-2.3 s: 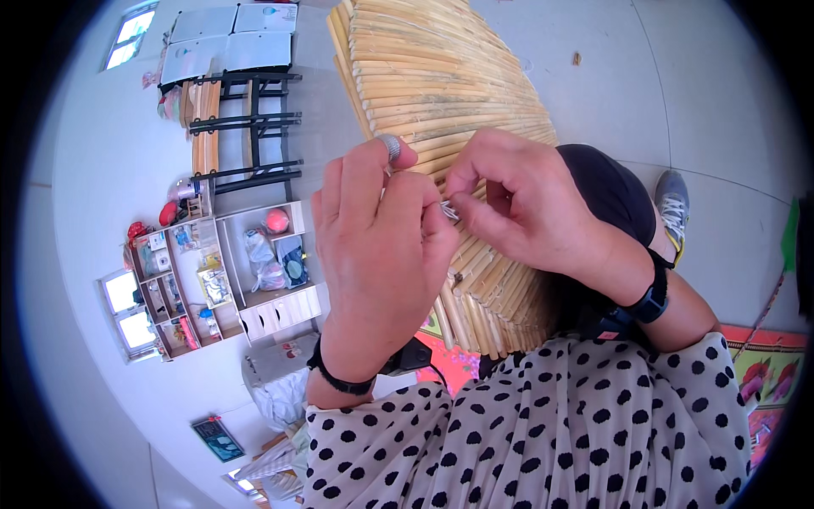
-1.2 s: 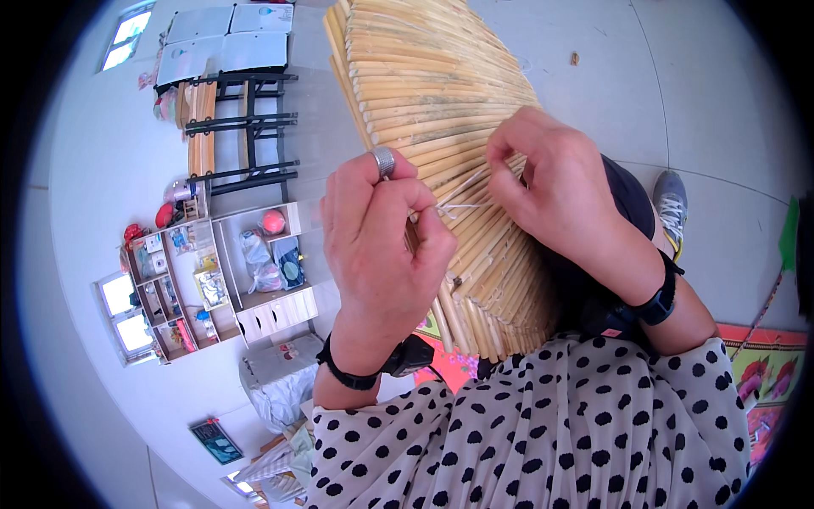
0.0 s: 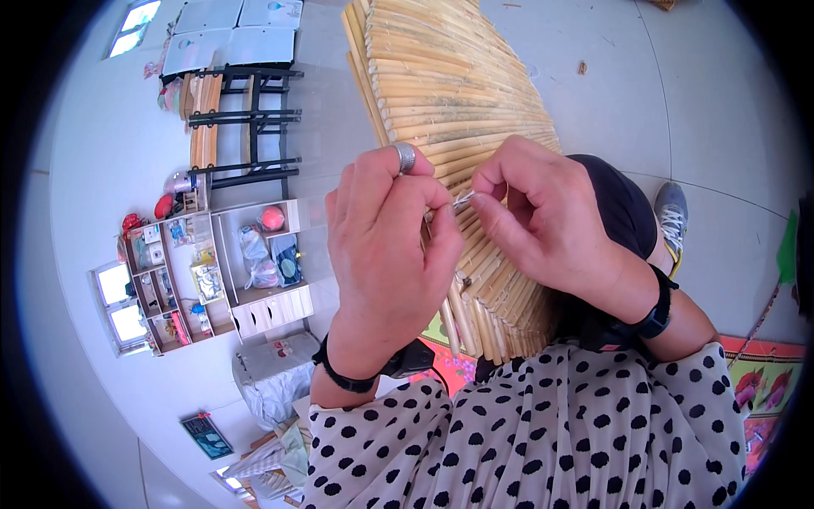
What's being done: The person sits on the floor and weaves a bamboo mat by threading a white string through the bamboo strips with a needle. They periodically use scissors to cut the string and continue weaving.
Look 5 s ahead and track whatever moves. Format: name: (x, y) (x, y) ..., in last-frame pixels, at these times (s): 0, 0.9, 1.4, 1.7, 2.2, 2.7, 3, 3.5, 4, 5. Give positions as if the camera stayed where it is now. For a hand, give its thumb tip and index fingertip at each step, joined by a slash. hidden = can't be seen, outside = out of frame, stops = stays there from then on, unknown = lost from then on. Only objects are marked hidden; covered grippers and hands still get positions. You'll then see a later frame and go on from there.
round bamboo mat: (460, 134) (460, 134) (460, 134) (460, 134) (460, 134) (468, 157) (468, 173) (488, 148) (532, 129) (539, 142)
white string: (462, 200) (472, 207) (464, 211) (465, 203) (474, 202) (505, 191) (537, 174) hidden hidden (489, 173)
thin metal needle: hidden hidden hidden hidden hidden hidden hidden (435, 236) (435, 236) (420, 225)
left hand: (438, 214)/(438, 205) (441, 214)/(441, 204) (444, 223)/(438, 213) (443, 241)/(438, 230) (398, 219)/(392, 177) (418, 254)/(401, 206) (438, 281)/(418, 221) (516, 381)/(470, 283) (507, 338)/(483, 279) (386, 210)/(406, 227)
right hand: (488, 201)/(494, 194) (475, 211)/(474, 196) (463, 221)/(470, 211) (475, 203)/(482, 196) (496, 181)/(495, 179) (519, 215)/(518, 206) (544, 225)/(538, 213) (500, 232)/(509, 186) (506, 201)/(541, 181) (520, 199)/(544, 182)

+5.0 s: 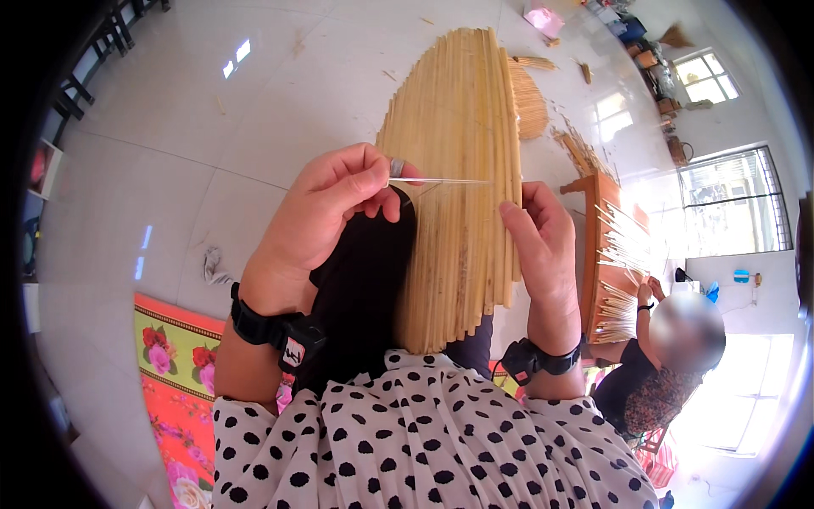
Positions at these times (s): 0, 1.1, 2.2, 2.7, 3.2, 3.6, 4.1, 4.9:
round bamboo mat: (458, 178) (440, 193) (293, 350) (383, 316) (426, 315) (436, 310) stops
white string: (439, 181) (478, 198) (351, 339) (351, 339) (351, 339) (351, 339) (341, 364) (261, 397)
left hand: (384, 160)/(385, 188) (495, 134)/(452, 135) (146, 374)/(129, 310) (233, 327)/(240, 283) (290, 318)/(304, 264) (315, 334)/(291, 306) (316, 381)/(310, 380) (137, 475)/(127, 449)
right hand: (504, 202)/(507, 199) (465, 191)/(472, 191) (354, 413)/(305, 393) (380, 429)/(345, 404) (354, 312)/(344, 281) (361, 298)/(347, 270) (371, 301)/(352, 270) (346, 340)/(323, 320)

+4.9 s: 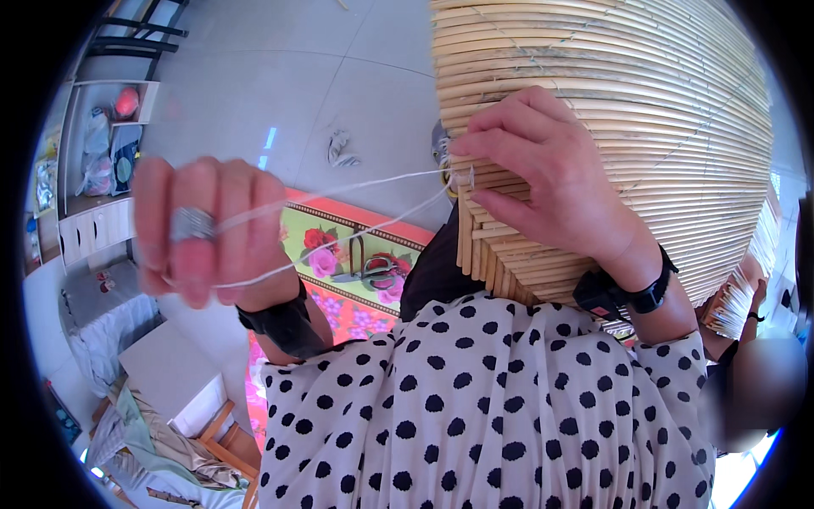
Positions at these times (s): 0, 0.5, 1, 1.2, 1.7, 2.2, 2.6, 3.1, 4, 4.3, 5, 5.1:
white string: (369, 204) (422, 175) (449, 161) (456, 167) (458, 179) (457, 183) (463, 172) (472, 165) (471, 165) (471, 164) (476, 168) (475, 170)
right hand: (491, 187)/(471, 149) (473, 164)/(475, 156) (485, 164)/(488, 156) (493, 175)/(486, 157) (495, 176)/(484, 164) (482, 194)/(469, 171) (498, 172)/(496, 163) (501, 168)/(498, 160) (499, 167)/(497, 158) (499, 167)/(497, 158) (485, 177)/(485, 150) (489, 175)/(491, 151)

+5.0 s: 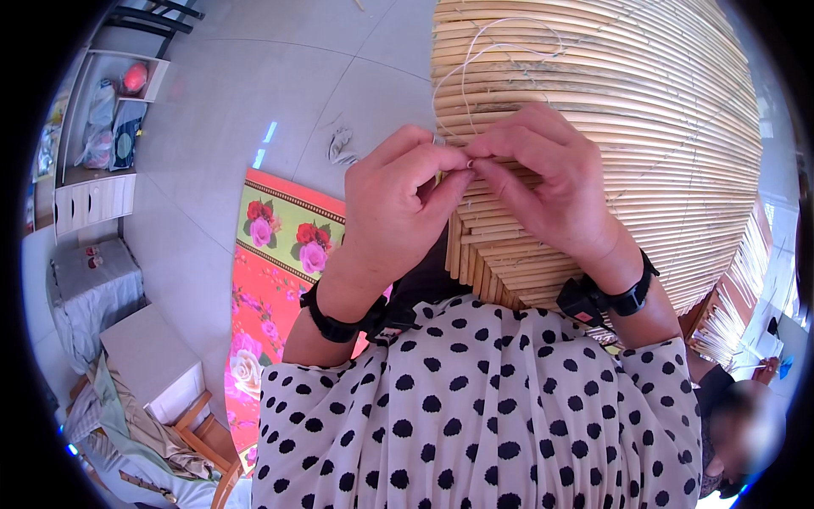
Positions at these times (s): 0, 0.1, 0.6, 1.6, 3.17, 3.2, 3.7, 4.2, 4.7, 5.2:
white string: (471, 162) (469, 163) (473, 161) (462, 174) (466, 168) (466, 168) (465, 170) (464, 162) (457, 164) (449, 156)
left hand: (461, 173)/(459, 161) (459, 173)/(457, 162) (457, 173)/(454, 167) (446, 181)/(449, 169) (455, 177)/(448, 176) (453, 177)/(447, 176) (447, 180)/(442, 181) (443, 172)/(439, 172) (437, 158)/(435, 154) (407, 140)/(405, 137)
right hand: (478, 171)/(480, 145) (482, 170)/(485, 147) (489, 163)/(497, 154) (483, 177)/(482, 169) (484, 182)/(480, 161) (485, 180)/(482, 159) (491, 173)/(491, 163) (492, 170)/(496, 157) (485, 172)/(482, 160) (487, 168)/(488, 162)

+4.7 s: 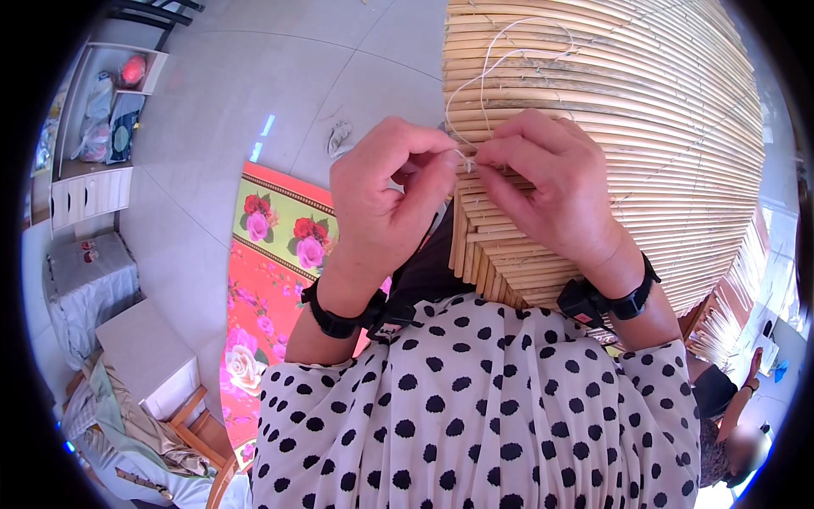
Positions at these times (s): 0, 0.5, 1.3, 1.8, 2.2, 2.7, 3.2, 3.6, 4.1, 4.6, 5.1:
round bamboo mat: (608, 146) (608, 146) (608, 146) (605, 136) (602, 137) (624, 156) (652, 249) hidden outside (587, 80) (660, 163)
white string: (468, 160) (461, 152) (479, 139) stops
left hand: (447, 153)/(445, 150) (417, 135)/(416, 131) (420, 139)/(425, 117) (455, 151)/(473, 139) (465, 150)/(477, 132) (466, 142)/(478, 105) (397, 146)/(408, 85) unknown
right hand: (494, 169)/(492, 157) (497, 166)/(499, 159) (556, 123)/(585, 71) (591, 121)/(650, 66) (591, 123)/(659, 77) (538, 231)/(530, 208) (504, 315)/(470, 255) (493, 338)/(271, 390) (488, 193)/(431, 62) (527, 208)/(519, 108) (594, 256)/(605, 163)

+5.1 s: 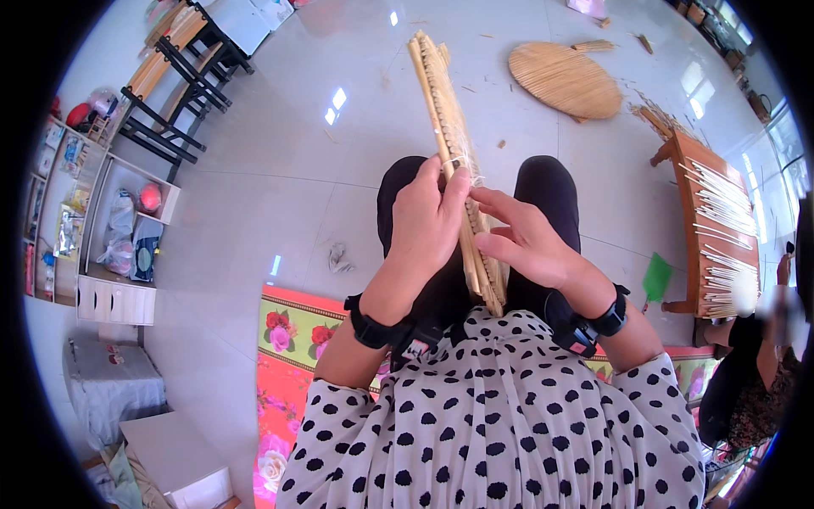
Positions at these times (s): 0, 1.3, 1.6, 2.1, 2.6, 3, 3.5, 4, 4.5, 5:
round bamboo mat: (458, 165) (520, 153) (517, 152) (515, 139) (516, 141) (509, 138) (505, 144) (519, 114) (519, 114) (525, 180)
white string: (471, 172) (549, 189) (524, 191) (495, 182) (527, 186) (536, 176) (538, 180) (550, 174) (548, 146) hidden
left hand: (462, 173)/(457, 171) (539, 192)/(533, 193) (498, 198)/(494, 199) (472, 182)/(467, 180) (476, 195)/(479, 187) (481, 196)/(485, 186) (479, 187)/(483, 177) (533, 172)/(545, 163) (544, 149)/(548, 141) (379, 171)/(376, 165)
right hand: (476, 243)/(478, 192) (555, 207)/(563, 202) (543, 209)/(552, 199) (528, 208)/(535, 193) (528, 192)/(533, 173) (542, 180)/(546, 174) (549, 180)/(551, 181) (555, 176)/(558, 175) (543, 177)/(547, 164) (572, 172)/(564, 164)

